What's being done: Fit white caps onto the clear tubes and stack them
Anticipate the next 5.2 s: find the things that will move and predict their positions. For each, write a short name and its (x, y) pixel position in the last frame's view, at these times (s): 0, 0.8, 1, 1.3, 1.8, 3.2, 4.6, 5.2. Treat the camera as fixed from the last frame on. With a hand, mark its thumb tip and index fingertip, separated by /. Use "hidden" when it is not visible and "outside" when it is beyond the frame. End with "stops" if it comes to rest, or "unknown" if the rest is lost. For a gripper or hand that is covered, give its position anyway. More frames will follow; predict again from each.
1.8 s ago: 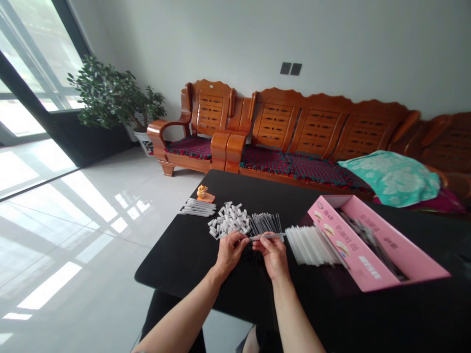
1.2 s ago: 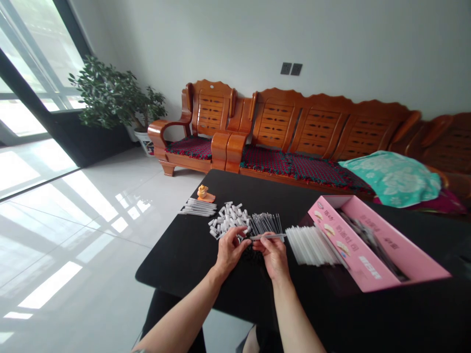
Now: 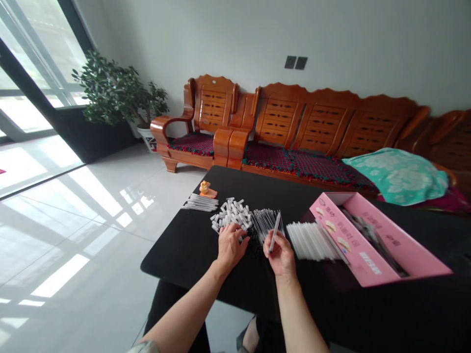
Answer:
clear pen tube: (274, 232) (273, 233) (274, 232) (273, 232) (273, 233) (258, 227) (249, 234) (249, 236)
white pen cap: hidden hidden hidden hidden (235, 229) (237, 216) (240, 221) (241, 224)
left hand: (248, 237)/(247, 236) (247, 240)/(244, 232) (244, 239)/(244, 235) (243, 238)/(245, 236) (242, 239)/(247, 234) (240, 217)/(242, 215) (239, 218)/(239, 213) (239, 218)/(238, 218)
right hand: (275, 236)/(272, 233) (273, 236)/(270, 233) (274, 236)/(271, 233) (274, 236)/(271, 233) (273, 236)/(270, 233) (261, 232)/(256, 231) (253, 242)/(249, 235) (250, 242)/(248, 237)

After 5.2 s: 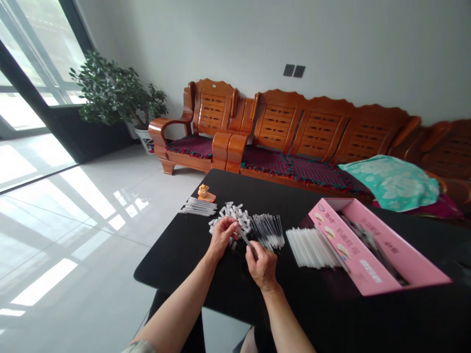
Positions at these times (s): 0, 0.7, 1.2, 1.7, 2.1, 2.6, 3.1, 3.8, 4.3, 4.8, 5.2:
clear pen tube: (248, 242) (247, 238) (195, 207) (195, 209) (195, 210) (195, 210) hidden hidden hidden hidden hidden
white pen cap: (240, 229) (240, 227) (183, 205) (183, 208) (185, 207) hidden hidden hidden hidden hidden hidden
clear pen tube: hidden hidden hidden hidden hidden (293, 244) (280, 234) (280, 238) stops
left hand: (238, 223)/(237, 223) (240, 225)/(239, 225) (179, 199)/(179, 199) (182, 206)/(181, 204) (183, 208)/(183, 204) (182, 208)/(183, 201) (223, 225)/(225, 223) (246, 238)/(248, 236) (250, 238)/(254, 235) (265, 235)/(259, 234) (266, 231)/(260, 229)
right hand: (250, 249)/(247, 243) (252, 247)/(247, 249) (256, 245)/(254, 243) (256, 245)/(254, 244) (283, 242)/(281, 241) (293, 252)/(296, 254) (275, 235)/(274, 239) (277, 239)/(277, 239) (275, 238)/(276, 237) (282, 237)/(282, 237) (281, 238)/(281, 238)

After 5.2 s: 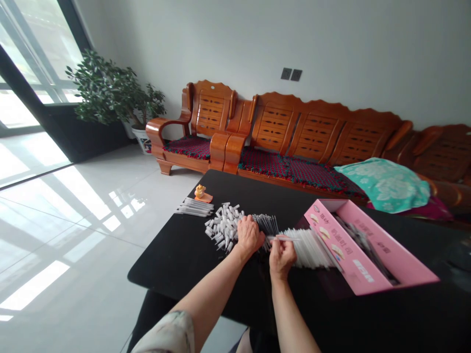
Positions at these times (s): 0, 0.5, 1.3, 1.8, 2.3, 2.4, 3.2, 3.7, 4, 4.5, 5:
thin ink refill: hidden hidden hidden hidden hidden hidden hidden hidden (247, 219) (245, 208) (246, 221)
left hand: (262, 231)/(256, 229) (246, 228)/(249, 230) (245, 226)/(248, 230) (258, 231)/(252, 229) (255, 231)/(252, 228) (254, 231)/(252, 228) (250, 227)/(248, 228) (254, 231)/(251, 230) (254, 232)/(252, 228) (244, 218)/(245, 219) (245, 227)/(243, 225)

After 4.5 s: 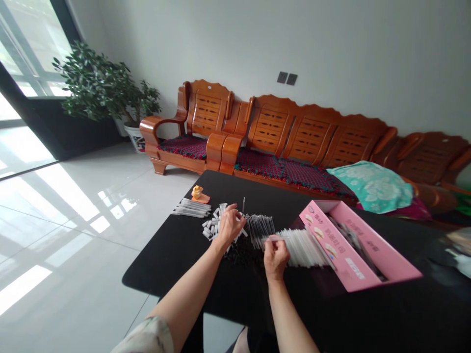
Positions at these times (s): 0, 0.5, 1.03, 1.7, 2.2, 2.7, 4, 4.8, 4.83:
clear pen tube: (273, 237) (273, 230) (273, 229) (266, 230) (264, 231) (269, 231) (269, 231) stops
thin ink refill: (243, 209) (244, 222) (250, 227) (254, 233) (260, 233) hidden hidden hidden hidden
left hand: (242, 218)/(243, 220) (243, 227)/(241, 226) (243, 230)/(243, 229) (247, 231)/(250, 231) (248, 232)/(250, 227) (245, 232)/(247, 229) (248, 227)/(248, 226) stops
right hand: (269, 239)/(269, 239) (272, 230)/(272, 229) (274, 229)/(273, 228) (263, 231)/(261, 230) (261, 233)/(258, 231) (268, 232)/(266, 230) (267, 232)/(265, 229) stops

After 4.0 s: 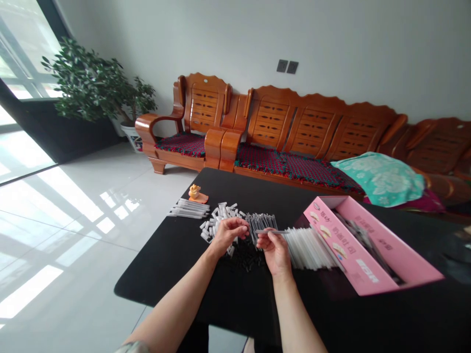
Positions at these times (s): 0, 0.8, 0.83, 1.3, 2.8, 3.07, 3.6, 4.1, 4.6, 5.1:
small black pen tip: (247, 228) (249, 230) (249, 230) (248, 231) (249, 231) (249, 232) (249, 232) (248, 231) (249, 233) (255, 248)
left hand: (248, 228)/(249, 227) (249, 230)/(247, 231) (249, 230)/(248, 231) (249, 230)/(248, 232) (249, 229)/(246, 234) (251, 234)/(248, 227) (250, 232)/(248, 225) (248, 229)/(246, 231) (250, 233)/(249, 235) (228, 217)/(229, 215)

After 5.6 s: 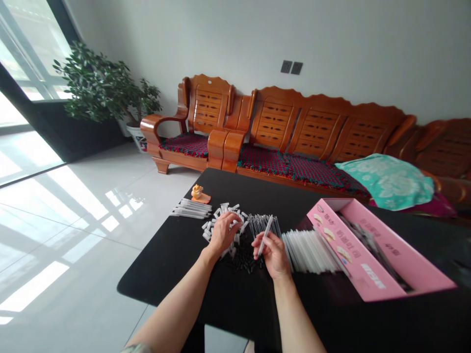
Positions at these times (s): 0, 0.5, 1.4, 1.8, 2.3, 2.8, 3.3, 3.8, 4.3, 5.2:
clear pen tube: (266, 235) (251, 238) (249, 237) (247, 233) (207, 206) (179, 216) (187, 222) stops
white pen cap: (237, 223) (235, 216) (240, 224) (240, 223) (216, 209) hidden hidden hidden hidden hidden
clear pen tube: hidden hidden hidden hidden hidden hidden hidden (288, 245) (291, 234) (285, 240)
left hand: (241, 223)/(242, 222) (235, 215)/(237, 213) (240, 218)/(241, 218) (242, 220)/(244, 219) (215, 206)/(217, 202) (163, 210)/(163, 209) (168, 212)/(167, 210) (171, 211)/(171, 205) (186, 209)/(187, 205) (257, 235)/(252, 232)
right hand: (265, 237)/(259, 237) (250, 243)/(247, 238) (251, 241)/(247, 238) (253, 240)/(247, 247) (259, 240)/(255, 236) (258, 241)/(256, 239) (263, 240)/(260, 238) (287, 254)/(290, 259) (284, 241)/(283, 245) (282, 241)/(283, 246)

